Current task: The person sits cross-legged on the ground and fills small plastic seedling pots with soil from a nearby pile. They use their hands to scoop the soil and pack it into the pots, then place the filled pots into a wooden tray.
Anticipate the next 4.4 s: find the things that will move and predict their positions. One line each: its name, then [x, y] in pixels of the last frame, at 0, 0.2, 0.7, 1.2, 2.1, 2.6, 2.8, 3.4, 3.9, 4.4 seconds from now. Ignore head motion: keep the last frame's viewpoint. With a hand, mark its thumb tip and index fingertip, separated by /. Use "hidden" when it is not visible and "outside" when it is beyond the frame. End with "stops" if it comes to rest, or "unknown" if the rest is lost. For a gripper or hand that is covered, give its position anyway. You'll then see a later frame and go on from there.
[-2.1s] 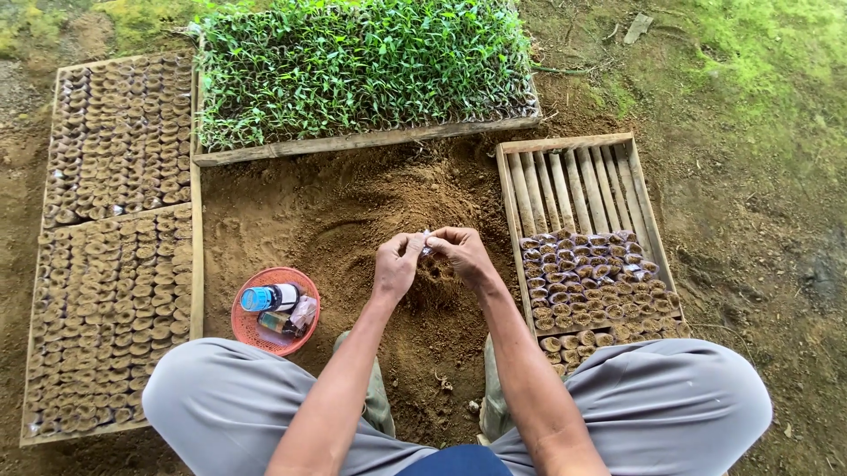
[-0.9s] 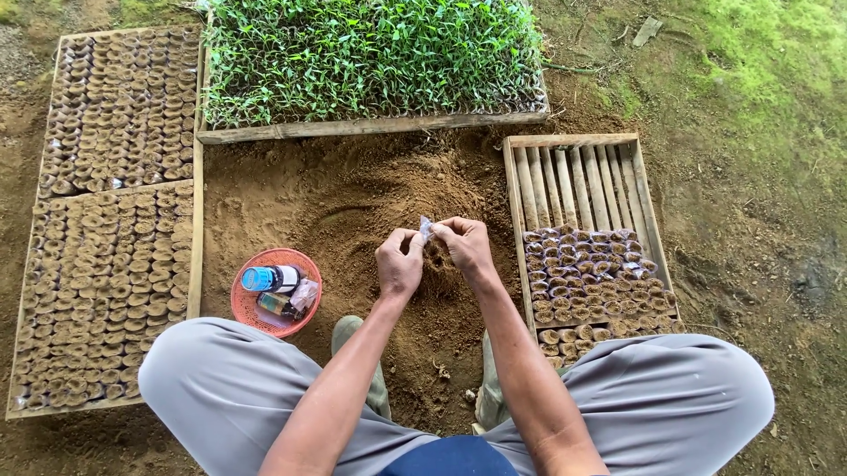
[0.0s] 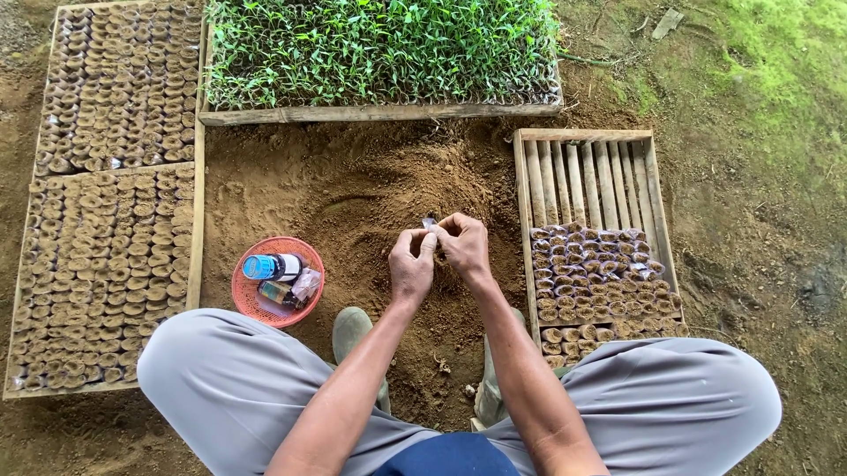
small clear plastic seedling pot: [429, 226] [429, 226] [429, 236] [427, 233] [417, 235] stops
left hand: [432, 236]/[430, 236] [433, 231]/[433, 239] [421, 234]/[423, 242] [424, 237]/[423, 237] [412, 237]/[415, 236] stops
right hand: [431, 229]/[435, 232] [430, 231]/[434, 232] [431, 230]/[432, 233] [430, 232]/[430, 234] [448, 226]/[449, 226] [436, 242]/[440, 241] [441, 244]/[440, 244] [423, 231]/[416, 227] [426, 234]/[406, 237] [421, 239]/[424, 238]

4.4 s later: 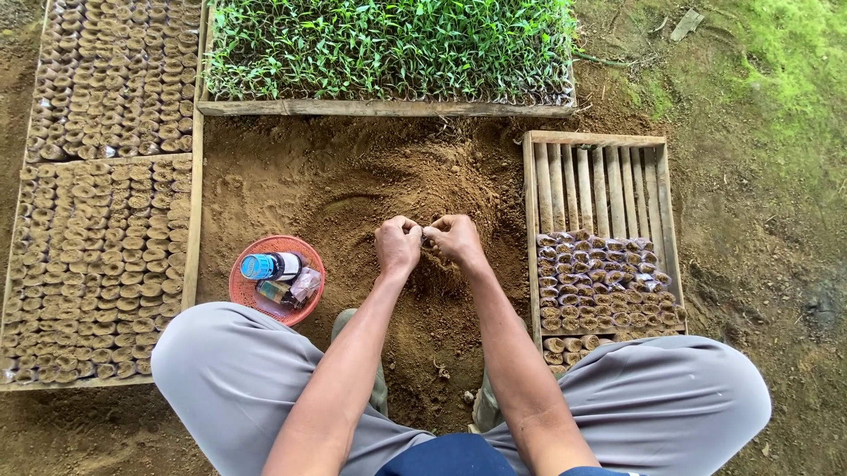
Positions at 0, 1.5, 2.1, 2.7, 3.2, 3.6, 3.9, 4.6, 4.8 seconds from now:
right hand: [427, 234]/[429, 234] [428, 227]/[426, 227] [433, 229]/[429, 230] [447, 231]/[453, 235] [446, 246]/[446, 244] [443, 222]/[444, 218] [428, 220]/[426, 215] stops

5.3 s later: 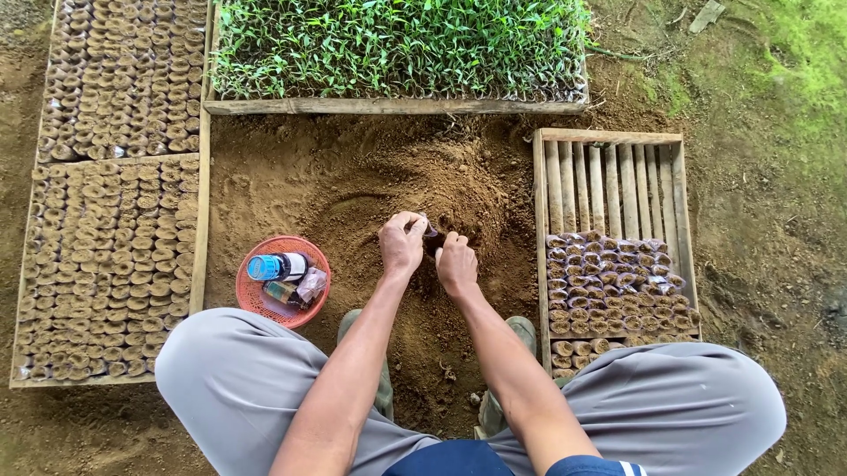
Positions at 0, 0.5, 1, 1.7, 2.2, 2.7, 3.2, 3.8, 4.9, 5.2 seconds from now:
small clear plastic seedling pot: [426, 227] [427, 229] [424, 228] [425, 229] [424, 226] [419, 225] [415, 226] [410, 229] stops
left hand: [425, 224]/[428, 223] [421, 222]/[424, 223] [417, 223]/[421, 224] [417, 222]/[421, 223] [414, 220]/[418, 223] [408, 216]/[410, 220] [406, 216]/[415, 211] [390, 219]/[408, 215] stops
right hand: [440, 249]/[450, 245] [452, 229]/[449, 223] [437, 220]/[427, 210] [435, 224]/[419, 218] [429, 224]/[428, 225] [429, 226]/[426, 223] [426, 227]/[428, 221] [433, 220]/[427, 214] [436, 225]/[437, 218] [415, 219]/[414, 211]

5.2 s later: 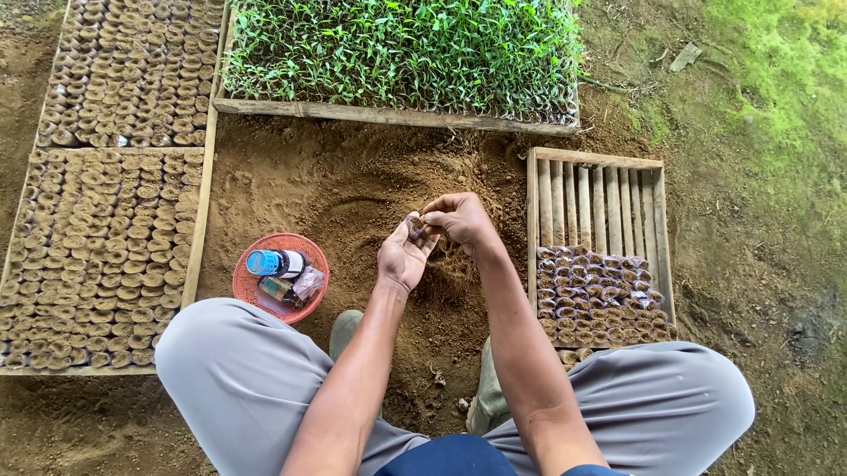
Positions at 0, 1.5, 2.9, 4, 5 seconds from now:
right hand: [427, 219]/[425, 211] [418, 219]/[424, 225] [433, 215]/[430, 212] [449, 229]/[452, 223] [425, 222]/[411, 221]

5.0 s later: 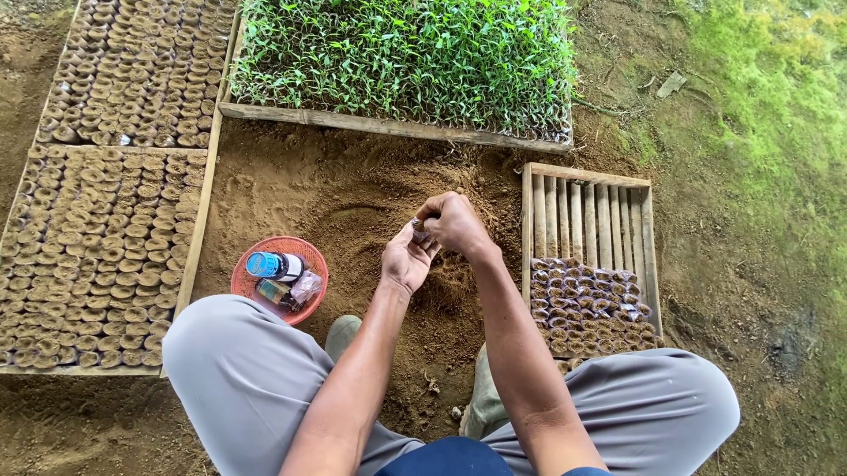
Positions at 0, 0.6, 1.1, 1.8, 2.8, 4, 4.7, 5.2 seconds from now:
right hand: [428, 227]/[415, 226] [424, 222]/[425, 218] [428, 217]/[433, 209] [424, 220]/[424, 213] [443, 252]/[457, 249] [429, 223]/[427, 216] [422, 226]/[410, 222] [445, 216]/[435, 210]

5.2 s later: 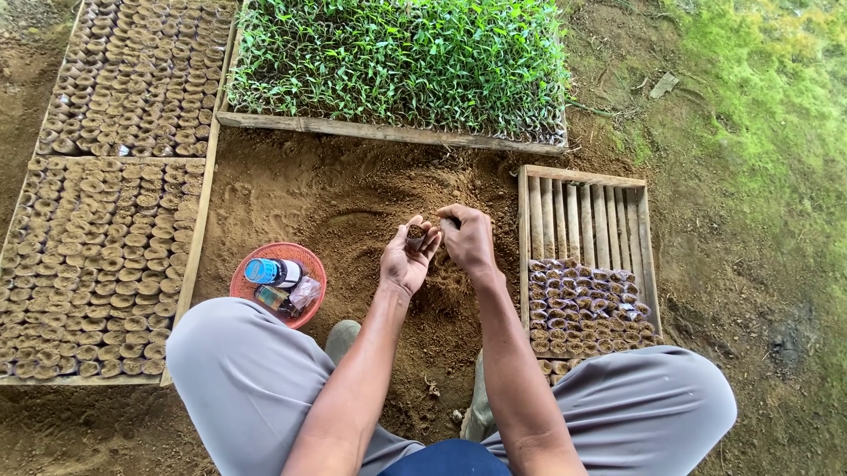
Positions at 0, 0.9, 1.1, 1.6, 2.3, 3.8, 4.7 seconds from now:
right hand: [444, 220]/[434, 215] [418, 221]/[428, 217] [418, 217]/[429, 212] [435, 224]/[436, 226] [430, 225]/[431, 232] [432, 245]/[422, 224] [435, 268]/[435, 269]

